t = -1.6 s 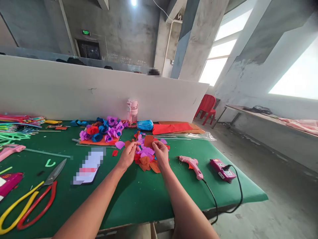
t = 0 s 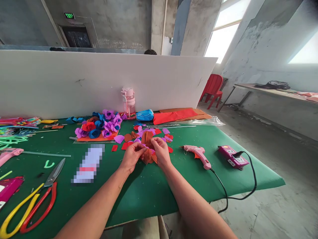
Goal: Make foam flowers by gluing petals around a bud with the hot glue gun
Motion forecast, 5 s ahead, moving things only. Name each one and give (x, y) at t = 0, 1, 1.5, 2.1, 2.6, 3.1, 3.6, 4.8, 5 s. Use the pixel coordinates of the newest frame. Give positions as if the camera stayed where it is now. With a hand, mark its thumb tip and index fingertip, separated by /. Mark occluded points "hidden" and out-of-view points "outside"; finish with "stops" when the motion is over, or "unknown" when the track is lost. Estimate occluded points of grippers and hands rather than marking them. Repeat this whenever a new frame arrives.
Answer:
brown rolled flower bud: (146, 145) (146, 144) (146, 144) (146, 144) (146, 140) (143, 142) stops
brown foam petal: (147, 138) (146, 138) (147, 137) (147, 137) (147, 137) (144, 140) (144, 141) (140, 140) (141, 140)
left hand: (150, 148)/(144, 150) (149, 147)/(144, 150) (148, 147)/(144, 150) (149, 148)/(144, 150) (148, 148)/(145, 148) (145, 147)/(146, 145) stops
right hand: (151, 138)/(151, 141) (150, 139)/(149, 140) (148, 142)/(147, 145) (150, 140)/(147, 143) (144, 144)/(145, 140) (143, 148)/(146, 143) (143, 148)/(146, 143) (142, 146)/(144, 145) (143, 145)/(145, 147)

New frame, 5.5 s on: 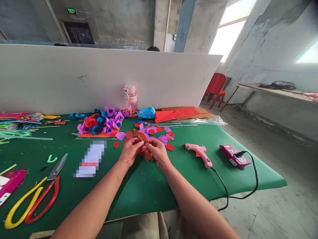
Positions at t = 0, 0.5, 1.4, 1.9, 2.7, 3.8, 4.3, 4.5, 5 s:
brown rolled flower bud: (142, 138) (141, 138) (139, 137) (139, 137) (138, 138) (141, 134) (140, 134) (137, 133) (143, 140)
brown foam petal: hidden hidden hidden hidden hidden (161, 157) (160, 155) (166, 150) (150, 160)
left hand: (146, 142)/(143, 142) (146, 141)/(143, 141) (145, 141)/(144, 140) (145, 142)/(145, 139) (146, 143)/(146, 142) (145, 141)/(144, 141) (143, 143)/(142, 143) (147, 145)/(144, 144) (156, 154)/(151, 154)
right hand: (145, 144)/(145, 143) (144, 144)/(145, 143) (143, 143)/(145, 144) (143, 144)/(144, 145) (145, 144)/(144, 146) (182, 148)/(181, 149) (163, 156)/(163, 159) (168, 149)/(167, 151) (154, 157)/(156, 152)

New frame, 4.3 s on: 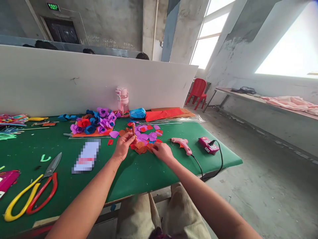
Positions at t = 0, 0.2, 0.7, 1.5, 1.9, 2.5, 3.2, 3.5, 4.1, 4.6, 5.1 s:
pink hot glue gun: (183, 144) (183, 144) (183, 144) (183, 144) (183, 143) (164, 150) (159, 153) stops
brown rolled flower bud: (134, 129) (131, 129) (136, 135) (144, 142) (145, 144) stops
brown foam petal: (151, 147) (155, 142) (142, 149) (148, 157) stops
left hand: (136, 136)/(136, 137) (139, 138)/(137, 138) (147, 145)/(143, 147) (148, 156)/(144, 155) (148, 157)/(144, 157) stops
right hand: (153, 149)/(153, 151) (157, 142)/(156, 144) (146, 148)/(148, 144) (184, 146)/(188, 145) (182, 148)/(186, 147) (165, 158)/(166, 159) stops

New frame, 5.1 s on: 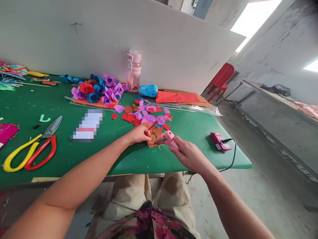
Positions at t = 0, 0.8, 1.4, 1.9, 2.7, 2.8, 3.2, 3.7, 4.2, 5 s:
pink hot glue gun: (168, 138) (169, 138) (167, 139) (171, 137) (169, 139) (168, 138) (174, 136) (168, 138) (171, 138) (184, 136)
right hand: (171, 147)/(173, 149) (172, 146)/(174, 149) (169, 147)/(172, 150) (173, 146)/(175, 148) (171, 147)/(174, 150) (171, 147)/(173, 149) (175, 145)/(179, 148) (170, 147)/(174, 149) (172, 146)/(176, 149) (184, 140)/(182, 142)

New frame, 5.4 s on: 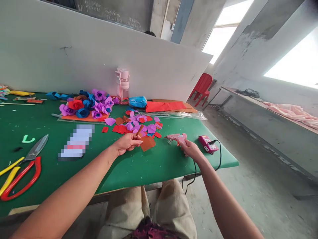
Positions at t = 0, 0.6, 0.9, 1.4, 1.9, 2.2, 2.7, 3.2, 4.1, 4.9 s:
brown rolled flower bud: (140, 131) (130, 122) (128, 117) (138, 124) stops
brown foam petal: (147, 144) (137, 134) (142, 123) (142, 123) stops
left hand: (145, 142)/(140, 141) (137, 131)/(134, 132) (132, 126)/(132, 126) (137, 129)/(134, 131) (140, 130)/(136, 132) (140, 130)/(136, 131) (141, 131)/(137, 132) (141, 131)/(137, 131) stops
right hand: (178, 141)/(181, 146) (139, 130)/(141, 135) (144, 122)/(143, 125) (145, 122)/(142, 125) (144, 121)/(141, 125) (144, 121)/(141, 125) (144, 121)/(140, 124) (144, 121)/(141, 125) (138, 128)/(136, 122) (141, 123)/(136, 123)

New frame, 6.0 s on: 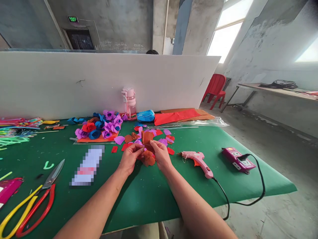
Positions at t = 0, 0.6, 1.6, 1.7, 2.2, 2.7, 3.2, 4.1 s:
brown foam petal: (148, 139) (148, 139) (146, 140) (146, 140) (147, 140) (148, 138) (145, 140) (142, 143)
left hand: (146, 148)/(143, 149) (148, 149)/(145, 150) (148, 150)/(145, 151) (148, 150)/(145, 151) (148, 150)/(145, 151) (146, 148)/(144, 148) (145, 147)/(144, 148) (137, 142)/(140, 143)
right hand: (150, 140)/(146, 142) (149, 140)/(146, 144) (148, 142)/(144, 143) (147, 144)/(143, 142) (143, 147)/(142, 143) (145, 145)/(144, 142) (143, 147)/(141, 144) (141, 151)/(140, 149)

